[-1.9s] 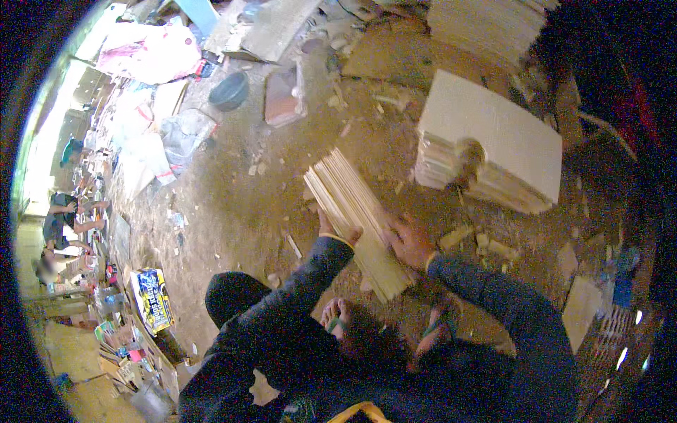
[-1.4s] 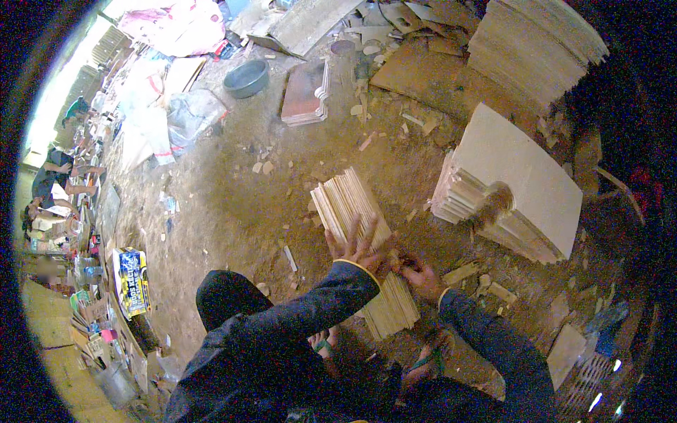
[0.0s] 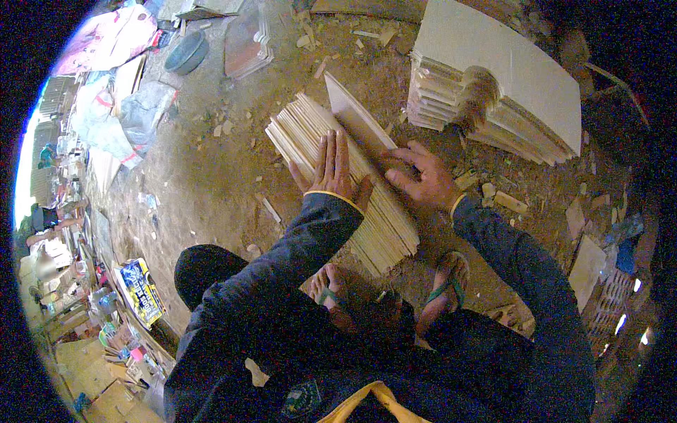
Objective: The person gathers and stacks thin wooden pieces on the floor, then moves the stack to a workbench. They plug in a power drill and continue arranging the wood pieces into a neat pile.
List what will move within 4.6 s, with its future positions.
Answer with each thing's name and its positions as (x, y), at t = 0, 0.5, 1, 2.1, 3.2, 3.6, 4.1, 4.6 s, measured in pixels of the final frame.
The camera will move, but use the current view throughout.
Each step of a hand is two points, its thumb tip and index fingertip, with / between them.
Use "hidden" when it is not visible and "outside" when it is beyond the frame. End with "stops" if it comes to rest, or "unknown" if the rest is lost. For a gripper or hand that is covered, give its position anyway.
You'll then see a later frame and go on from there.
bundle of thin wooden boards: (345, 186) (350, 184) (354, 180) stops
left hand: (367, 176)/(338, 134) (370, 174)/(343, 133) (370, 178)/(346, 136) (372, 177)/(346, 135) (356, 183)/(335, 131) (349, 185)/(333, 128) (358, 181)/(333, 129) (349, 186)/(331, 131)
right hand: (393, 179)/(389, 153) (386, 189)/(383, 154) (396, 174)/(386, 140) (395, 180)/(383, 157) (383, 211)/(379, 172) (390, 198)/(381, 163) (387, 200)/(375, 166) (373, 219)/(367, 175)

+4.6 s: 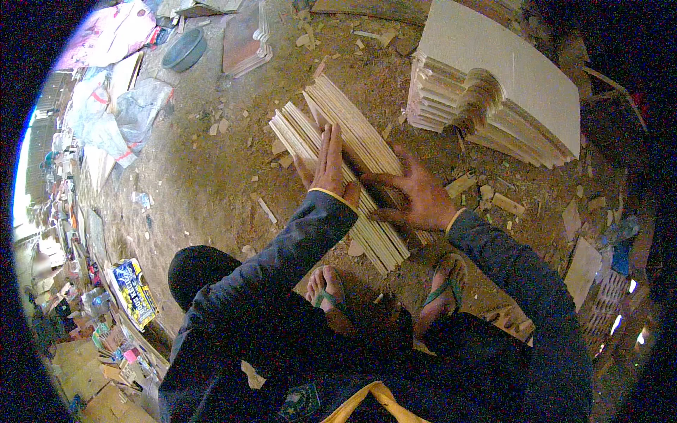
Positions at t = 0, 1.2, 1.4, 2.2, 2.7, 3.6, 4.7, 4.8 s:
left hand: (349, 187)/(332, 130) (359, 182)/(334, 130) (362, 183)/(337, 132) (366, 179)/(341, 135) (365, 181)/(342, 136) (345, 183)/(336, 130) (356, 186)/(346, 134) (357, 187)/(347, 135)
right hand: (374, 219)/(368, 176) (388, 206)/(378, 174) (386, 207)/(382, 170) (396, 201)/(376, 150) (395, 197)/(382, 167) (374, 225)/(381, 190) (380, 221)/(378, 184) (380, 221)/(378, 184)

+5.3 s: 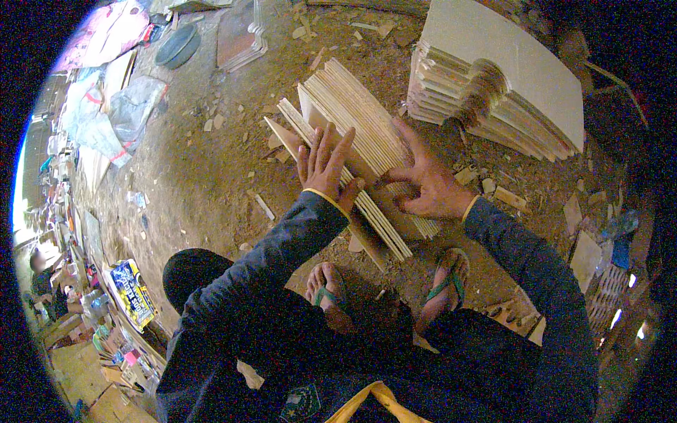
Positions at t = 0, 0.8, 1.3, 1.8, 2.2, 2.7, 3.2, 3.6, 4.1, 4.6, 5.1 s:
bundle of thin wooden boards: (357, 161) (357, 162) (355, 162) (345, 163) (349, 170) (352, 167) (352, 167) (351, 166) (349, 168) stops
pale notched plywood panel: (505, 56) (505, 56) (505, 56) (505, 56) (505, 56) (496, 54) (524, 47) (492, 86) (436, 117) (385, 163) (385, 162)
pale notched plywood panel: hidden hidden hidden hidden hidden hidden hidden (528, 45) (528, 45) (528, 45) (508, 54)
left hand: (358, 182)/(350, 132) (358, 183)/(354, 136) (353, 184)/(356, 138) (367, 189)/(372, 147) (380, 196)/(380, 153) (380, 194)/(382, 154) (382, 192)/(380, 156) (384, 193)/(380, 147) (381, 197)/(378, 152) (381, 200)/(380, 154) (378, 200)/(384, 163)
right hand: (390, 208)/(385, 180) (396, 205)/(375, 171) (389, 212)/(369, 174) (373, 219)/(381, 128) (408, 133)/(404, 85) (493, 61)/(491, 12) (541, 28)/(542, 3) (520, 107)/(517, 83) (461, 150)/(456, 123) (373, 130)/(374, 130) (488, 64)/(482, 20)

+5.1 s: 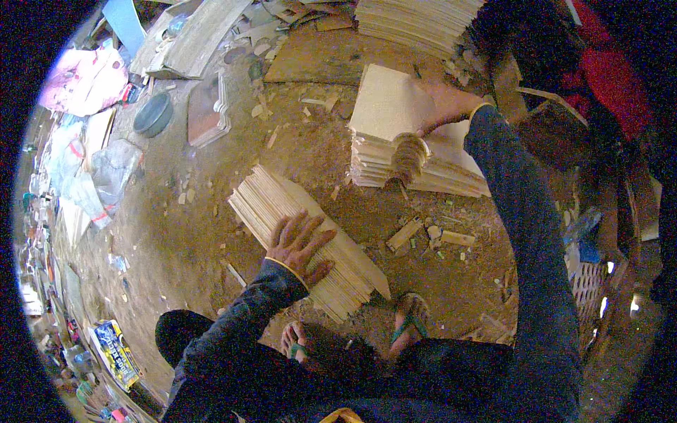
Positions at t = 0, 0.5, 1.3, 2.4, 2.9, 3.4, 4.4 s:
pale notched plywood panel: (426, 116) (432, 106) (428, 169) (348, 231) stops
small batch of notched plywood panels: hidden hidden (431, 115) (431, 115) (427, 117) (427, 121) (449, 157)
right hand: (419, 123)/(412, 81) (419, 137)/(418, 60) (419, 167)/(411, 147) (422, 121)/(422, 80) (422, 132)/(431, 80) (426, 136)/(439, 85) (473, 172)/(496, 155)

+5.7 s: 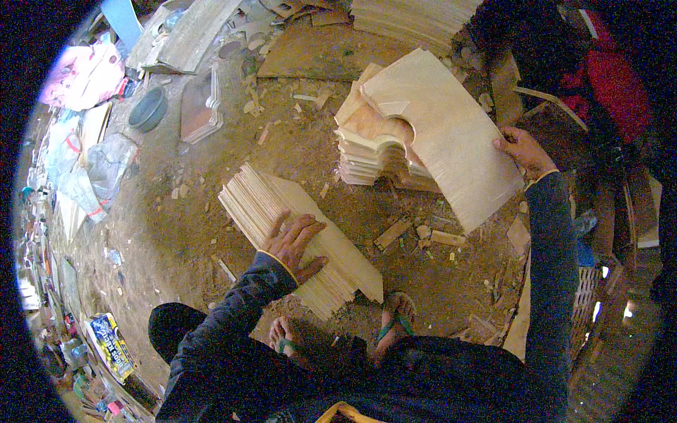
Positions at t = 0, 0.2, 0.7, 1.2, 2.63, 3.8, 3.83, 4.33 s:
small batch of notched plywood panels: (446, 133) (448, 134) (446, 142) (375, 181) (347, 216) (350, 231) stops
right hand: (492, 146)/(491, 138) (495, 147)/(497, 138) (493, 171)/(497, 150) (446, 232)/(445, 198) (374, 269)/(366, 235) (459, 133)/(469, 98) (463, 131)/(471, 95) (476, 152)/(478, 114)

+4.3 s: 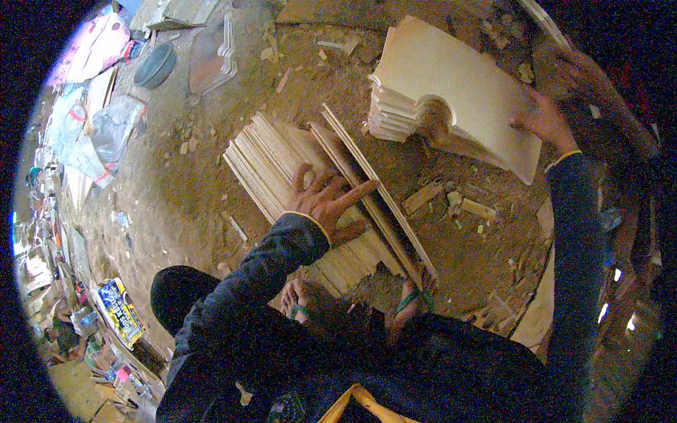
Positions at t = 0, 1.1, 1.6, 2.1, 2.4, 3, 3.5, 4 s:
small batch of notched plywood panels: (377, 194) (362, 183) (356, 188) (364, 194) (373, 198) stops
small batch of notched plywood panels: hidden (476, 74) (476, 74) (476, 74) (476, 74) (473, 84) (494, 101) (380, 153)
left hand: (361, 227)/(374, 182) (364, 225)/(371, 184) (367, 224)/(372, 184) (365, 224)/(362, 191) (363, 222)/(360, 190) (363, 222)/(360, 190) (366, 221)/(363, 191) (365, 220)/(368, 166)
right hand: (517, 126)/(522, 86) (406, 233)/(405, 214) (387, 266)/(393, 212) (390, 247)/(386, 214) (474, 108)/(485, 77) (530, 115)/(532, 92) (576, 157)/(576, 127) (442, 229)/(445, 198)

